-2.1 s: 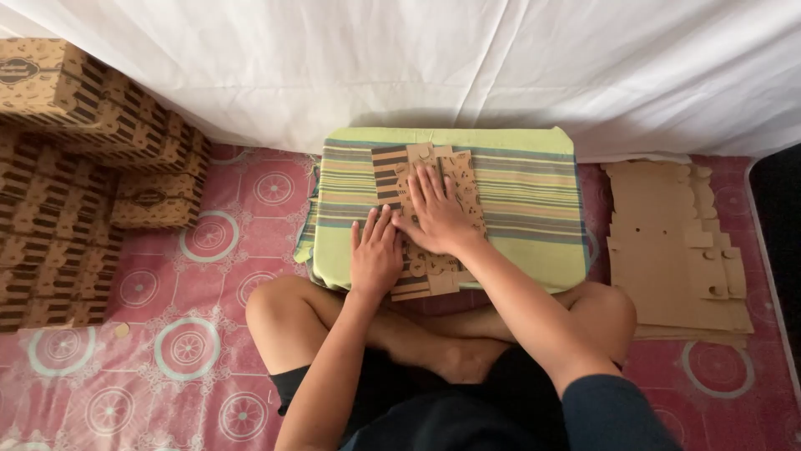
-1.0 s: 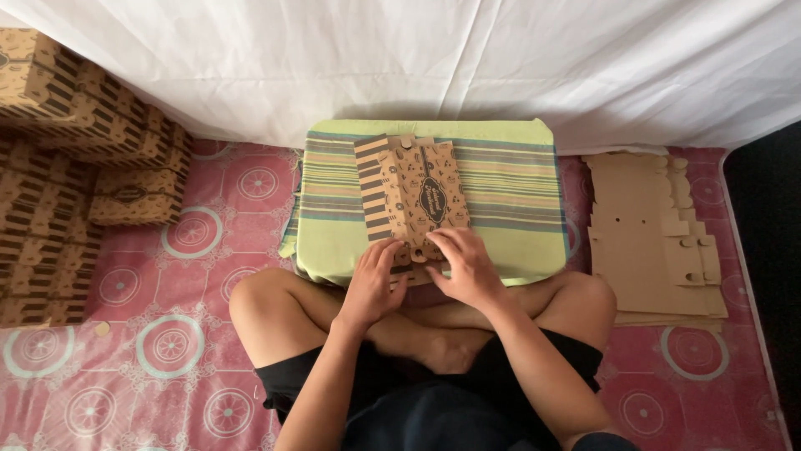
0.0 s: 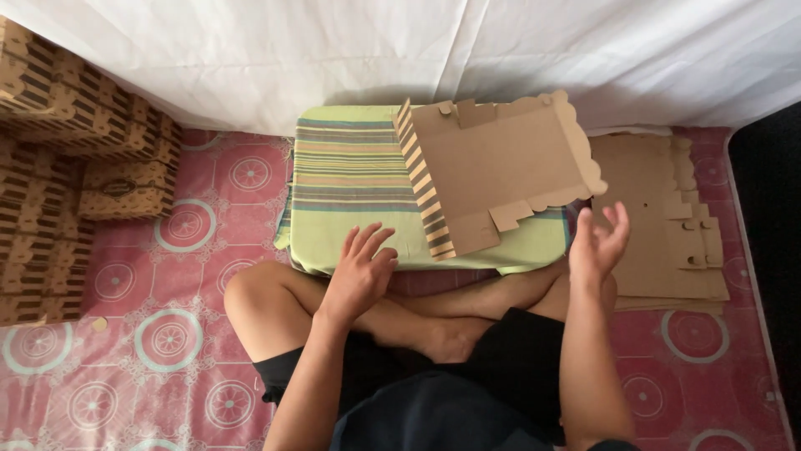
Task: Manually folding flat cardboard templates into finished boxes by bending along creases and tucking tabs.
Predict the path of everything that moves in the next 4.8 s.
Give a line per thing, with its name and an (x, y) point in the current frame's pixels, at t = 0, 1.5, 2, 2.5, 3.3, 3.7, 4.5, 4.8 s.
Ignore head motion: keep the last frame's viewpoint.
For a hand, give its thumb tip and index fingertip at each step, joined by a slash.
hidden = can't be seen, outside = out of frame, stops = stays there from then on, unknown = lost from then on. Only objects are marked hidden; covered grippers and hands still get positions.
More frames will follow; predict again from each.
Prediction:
printed cardboard box template: (488, 173) (455, 166) (458, 168) (459, 170) (457, 173) (457, 174) (457, 180) (458, 182)
left hand: (395, 259)/(393, 257) (416, 223)/(387, 194) (411, 219)/(395, 207) (378, 229)/(371, 208) (365, 215)/(369, 204) (373, 221)/(368, 209) (344, 213)/(364, 207) (349, 212)/(366, 213)
right hand: (585, 207)/(620, 202) (429, 239)/(448, 193) (436, 271)/(474, 230) (422, 236)/(459, 189) (355, 266)/(389, 206) (378, 295)/(382, 275) (360, 251)/(407, 199) (347, 280)/(367, 219)

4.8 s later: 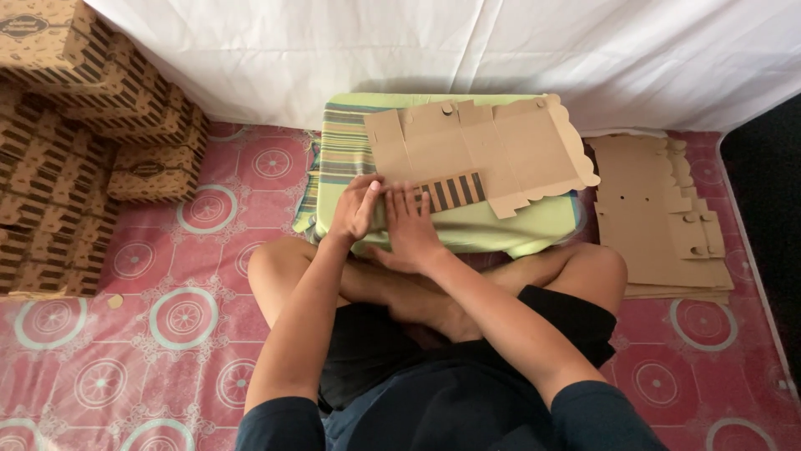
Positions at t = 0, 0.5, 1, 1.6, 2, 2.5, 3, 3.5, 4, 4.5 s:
printed cardboard box template: (473, 159) (471, 156) (472, 153) (469, 154) (470, 154) (471, 154) (464, 158) (437, 157) stops
left hand: (373, 185)/(387, 191) (393, 207)/(387, 191) (379, 202)/(386, 193) (392, 203)/(385, 189) (392, 202)/(383, 188) (380, 187)/(377, 174) (382, 199)/(367, 163) (341, 185)/(335, 167) (426, 199)/(409, 168) (425, 188)/(409, 177)
right hand: (369, 250)/(389, 195) (446, 202)/(459, 172) (403, 204)/(447, 168) (371, 296)/(369, 255) (453, 186)/(493, 163) (369, 242)/(395, 192) (417, 267)/(433, 222) (456, 248)/(486, 208) (472, 238)/(515, 204) (433, 265)/(449, 216)

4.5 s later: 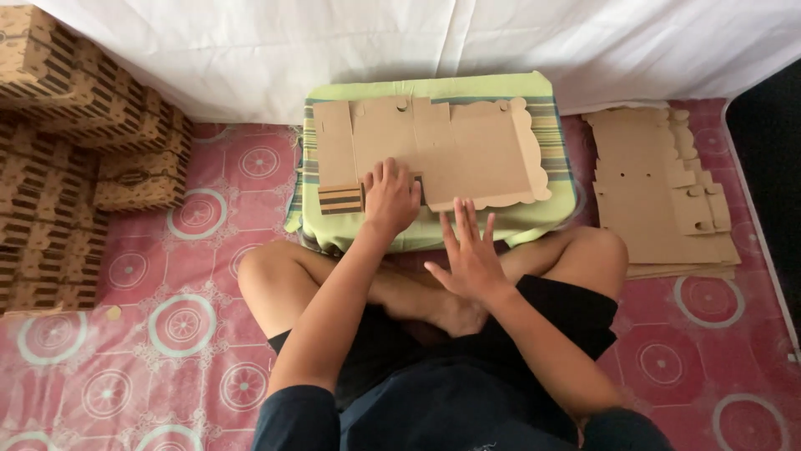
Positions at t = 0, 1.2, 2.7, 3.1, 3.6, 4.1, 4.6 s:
right hand: (429, 265)/(443, 214) (418, 248)/(434, 185) (416, 263)/(424, 195) (433, 250)/(444, 184) (420, 265)/(435, 201) (424, 247)/(427, 180) (420, 241)/(423, 175)

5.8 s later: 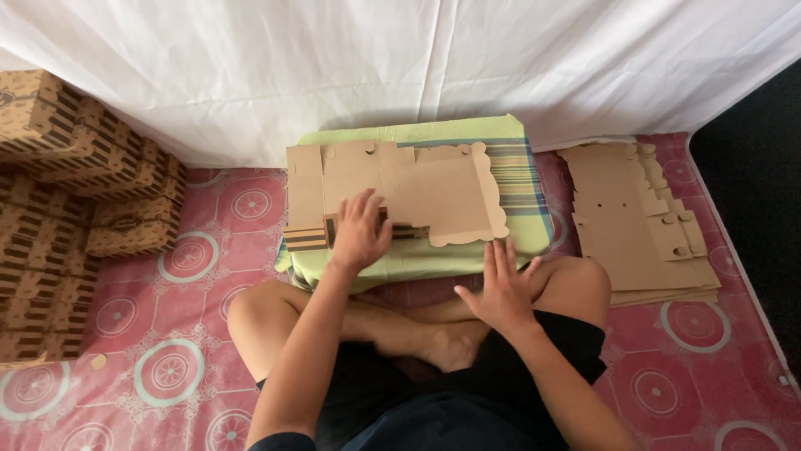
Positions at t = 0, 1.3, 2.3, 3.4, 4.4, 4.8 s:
left hand: (388, 226)/(381, 198) (440, 224)/(403, 190) (439, 225)/(409, 199) (437, 223)/(407, 199) (432, 216)/(408, 199) (440, 225)/(410, 200)
right hand: (459, 289)/(487, 245) (459, 247)/(504, 212) (420, 283)/(457, 231) (395, 280)/(434, 232) (408, 266)/(448, 224) (428, 272)/(458, 223)

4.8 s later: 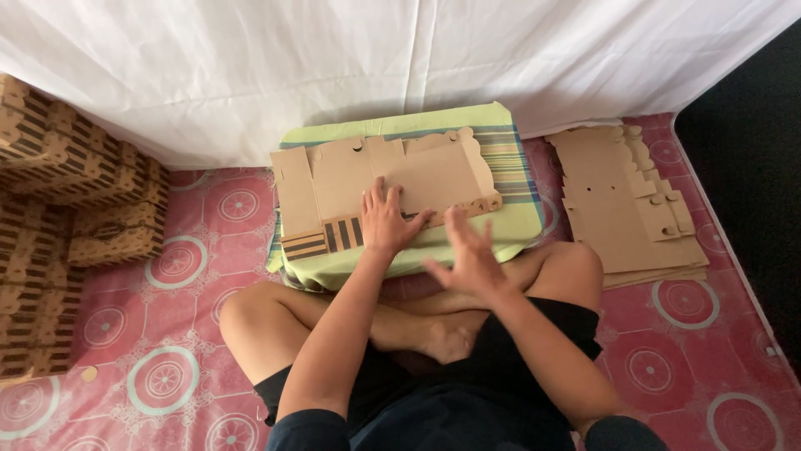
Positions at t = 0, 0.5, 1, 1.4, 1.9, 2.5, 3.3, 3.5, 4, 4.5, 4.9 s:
printed cardboard box template: (383, 193) (381, 193) (383, 193) (380, 193) (380, 196) (383, 184) (422, 209) (413, 210) (391, 242) (392, 228) (399, 217)
left hand: (431, 214)/(399, 190) (429, 213)/(397, 191) (427, 212)/(397, 192) (428, 211)/(397, 190) (424, 231)/(408, 212) (308, 254)/(289, 244) (351, 275)/(324, 271) (356, 291)/(346, 285) (437, 383)/(433, 345) (393, 298)/(401, 286) (413, 237)/(417, 238)
right hand: (422, 262)/(449, 211) (424, 240)/(471, 203) (394, 284)/(421, 231) (444, 232)/(488, 198) (404, 273)/(433, 227) (426, 309)/(434, 279) (454, 281)/(458, 288) (457, 279)/(462, 287) (479, 217)/(478, 207) (457, 347)/(460, 344) (476, 274)/(489, 237)

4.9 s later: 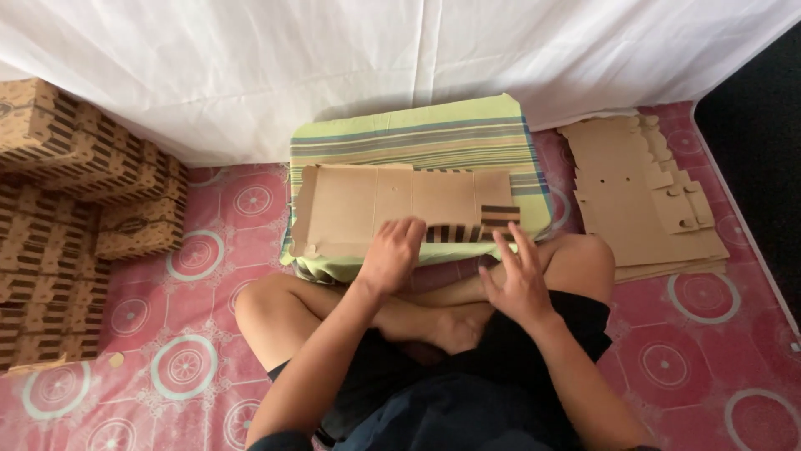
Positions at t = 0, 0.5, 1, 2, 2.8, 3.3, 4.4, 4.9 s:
left hand: (417, 230)/(420, 232) (429, 198)/(429, 182) (432, 229)/(422, 189) (426, 247)/(417, 192) (430, 245)/(416, 184) (425, 247)/(417, 193) (428, 246)/(413, 187) (427, 251)/(418, 197)
right hand: (481, 269)/(494, 232) (506, 189)/(497, 167) (478, 198)/(507, 164) (429, 260)/(412, 208) (446, 206)/(474, 170) (412, 253)/(420, 204) (411, 229)/(432, 187) (462, 200)/(479, 158)

